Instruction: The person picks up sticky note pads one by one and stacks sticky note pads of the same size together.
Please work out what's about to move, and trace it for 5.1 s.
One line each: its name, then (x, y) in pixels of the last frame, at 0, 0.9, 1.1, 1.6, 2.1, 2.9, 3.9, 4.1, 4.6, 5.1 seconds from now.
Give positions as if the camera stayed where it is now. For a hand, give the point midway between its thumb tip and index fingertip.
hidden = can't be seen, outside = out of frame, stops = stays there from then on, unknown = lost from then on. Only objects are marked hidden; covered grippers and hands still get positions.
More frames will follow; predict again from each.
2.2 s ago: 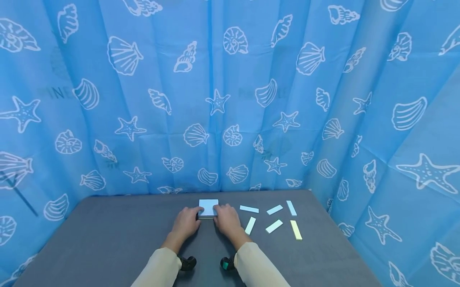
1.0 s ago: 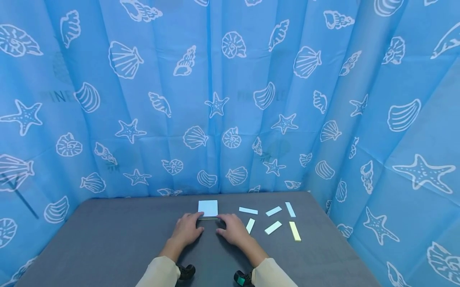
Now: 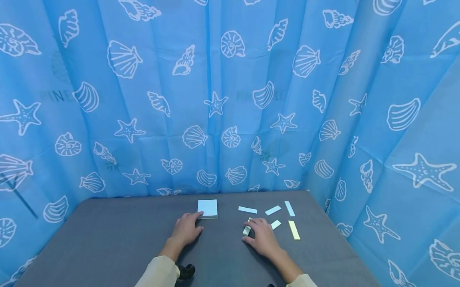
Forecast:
narrow pale green sticky note pad: (248, 226) (238, 226) (233, 226) (227, 226) stops
right hand: (248, 231) (242, 228) (236, 228) (230, 230) (231, 232) (232, 228) (231, 232) stops

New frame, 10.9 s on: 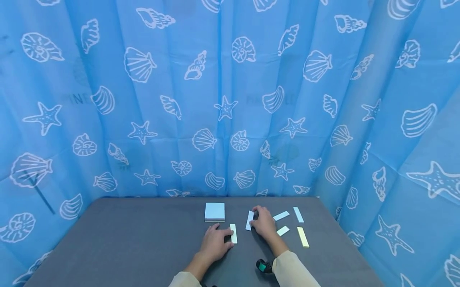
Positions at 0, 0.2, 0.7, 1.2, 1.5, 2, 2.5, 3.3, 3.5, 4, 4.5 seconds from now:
narrow light blue sticky note pad: (249, 221) (249, 222) (249, 224) (247, 229) (243, 227) (239, 227) (237, 230) stops
right hand: (256, 217) (254, 219) (254, 220) (253, 221) (249, 219) (246, 220) (243, 223) (239, 224) (239, 225) (238, 226) (241, 224)

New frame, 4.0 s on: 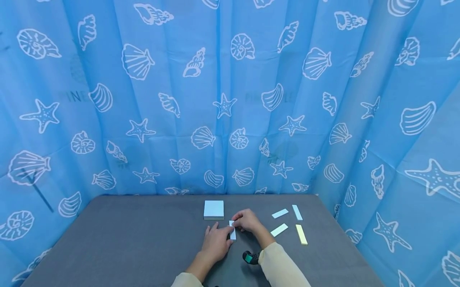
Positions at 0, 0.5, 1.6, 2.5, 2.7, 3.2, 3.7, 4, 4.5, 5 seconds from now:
narrow pale green sticky note pad: (279, 230) (279, 230) hidden (279, 230) (278, 230) (278, 230) (277, 231) (276, 230) (272, 229) (263, 225)
right hand: (237, 223) (240, 221) (273, 226) (278, 234) (278, 232) (280, 228) (284, 229) (282, 227) (277, 225) (269, 220)

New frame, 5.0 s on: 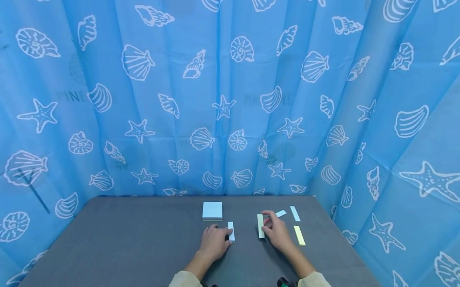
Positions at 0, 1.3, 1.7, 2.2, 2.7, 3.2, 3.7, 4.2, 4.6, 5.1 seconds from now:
narrow pale green sticky note pad: (261, 226) (234, 230) stops
right hand: (267, 221) (241, 226) (238, 226) (237, 227) (237, 228) (247, 221) (265, 218) (276, 217) (278, 219) (278, 221)

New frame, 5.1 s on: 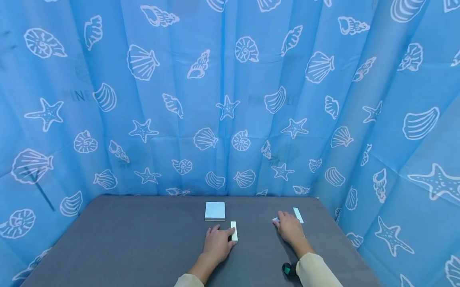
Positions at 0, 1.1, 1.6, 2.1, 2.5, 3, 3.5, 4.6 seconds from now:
narrow light blue sticky note pad: (279, 218) (281, 219) (280, 219) (281, 219) (280, 218) (274, 218) (262, 219) (239, 229)
right hand: (281, 222) (285, 222) (288, 219) (291, 219) (288, 217) (281, 214) (268, 214) (246, 224)

